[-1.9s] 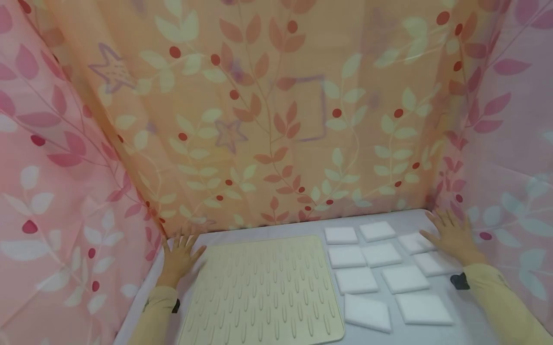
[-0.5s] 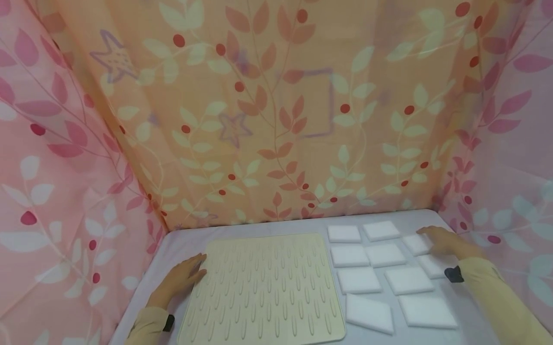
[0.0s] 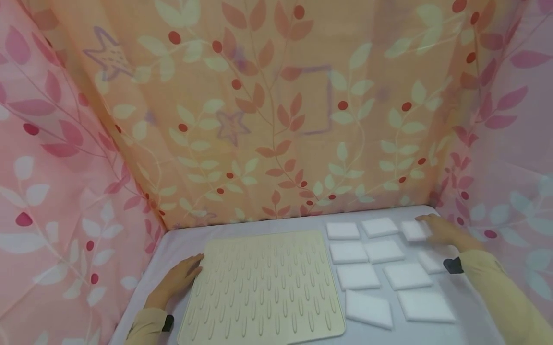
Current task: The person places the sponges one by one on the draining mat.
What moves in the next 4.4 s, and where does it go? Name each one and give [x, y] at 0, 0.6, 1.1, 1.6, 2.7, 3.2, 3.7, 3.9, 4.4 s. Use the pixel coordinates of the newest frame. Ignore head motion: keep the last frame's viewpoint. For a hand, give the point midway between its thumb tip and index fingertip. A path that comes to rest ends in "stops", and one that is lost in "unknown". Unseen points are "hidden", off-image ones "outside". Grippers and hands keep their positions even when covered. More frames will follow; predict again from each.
white rectangular sponge: [417, 230] [402, 221] [390, 219] [377, 218] [351, 224] [340, 228] [327, 230] [323, 232] [313, 236]
right hand: [422, 232] [408, 224] [395, 222] [382, 218] [355, 225] [343, 228] [330, 231] [325, 233] [315, 237]

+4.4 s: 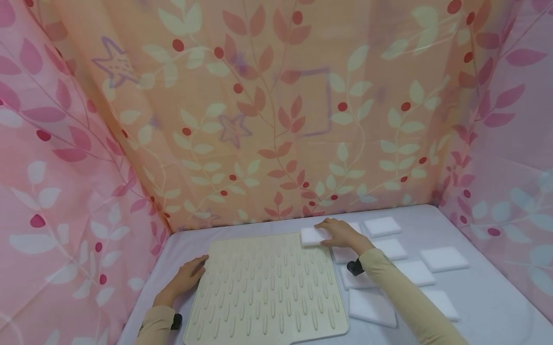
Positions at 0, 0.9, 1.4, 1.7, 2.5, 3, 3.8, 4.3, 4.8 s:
right hand: [318, 237] [312, 236] [309, 240] [311, 240] [329, 235] [341, 233] [359, 231] [371, 232] [384, 234]

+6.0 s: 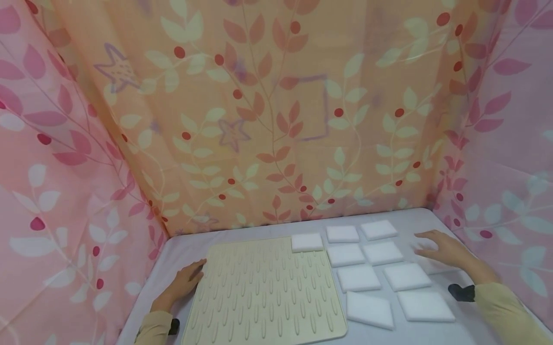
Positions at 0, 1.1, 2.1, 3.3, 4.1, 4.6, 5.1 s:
white rectangular sponge: [435, 263] [435, 263] [438, 261] [432, 250] [415, 245] [404, 242] [391, 238]
right hand: [416, 246] [433, 263] [436, 264] [431, 253] [414, 248] [405, 244] [394, 240]

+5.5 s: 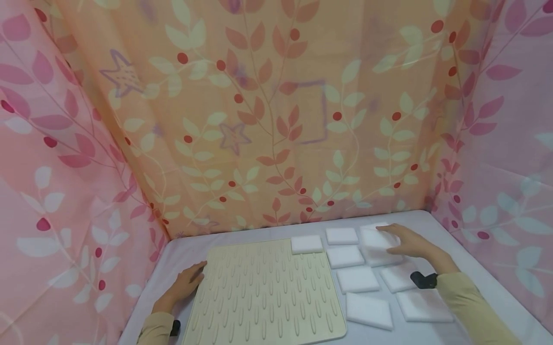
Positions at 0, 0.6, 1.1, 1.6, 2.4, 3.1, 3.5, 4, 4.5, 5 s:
white rectangular sponge: [379, 238] [363, 239] [349, 243] [335, 249] [320, 258] [310, 261] stops
right hand: [384, 241] [366, 243] [350, 246] [337, 250] [323, 257] [313, 261] [313, 262] [313, 263] [324, 262] [338, 260]

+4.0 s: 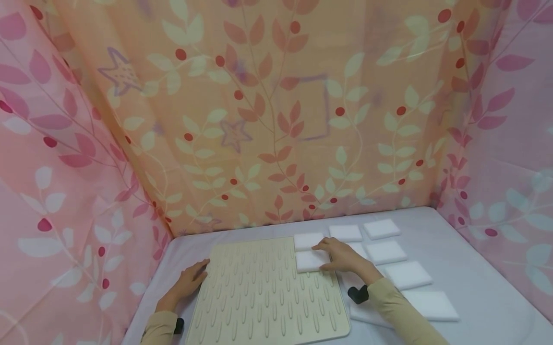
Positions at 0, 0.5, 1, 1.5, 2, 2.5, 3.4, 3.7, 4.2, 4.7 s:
right hand: [315, 261] [327, 260] [342, 258] [356, 261] [368, 268] [382, 277] [407, 290] [416, 295] [426, 301] [433, 306]

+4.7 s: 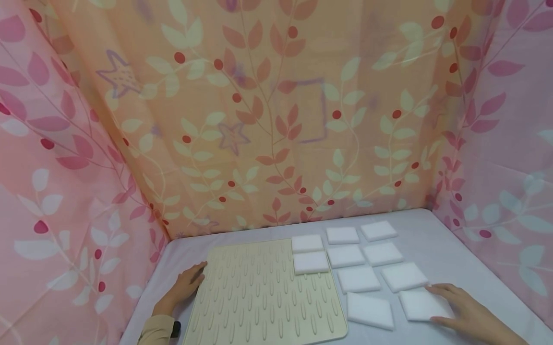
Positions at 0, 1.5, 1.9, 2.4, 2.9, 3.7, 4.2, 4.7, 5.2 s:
white rectangular sponge: [427, 305] [406, 291] [394, 285] [378, 280] [361, 277] [334, 276] [321, 281] [316, 284] [315, 284]
right hand: [429, 306] [409, 292] [396, 286] [381, 280] [364, 277] [336, 278] [322, 282] [317, 284] [316, 287]

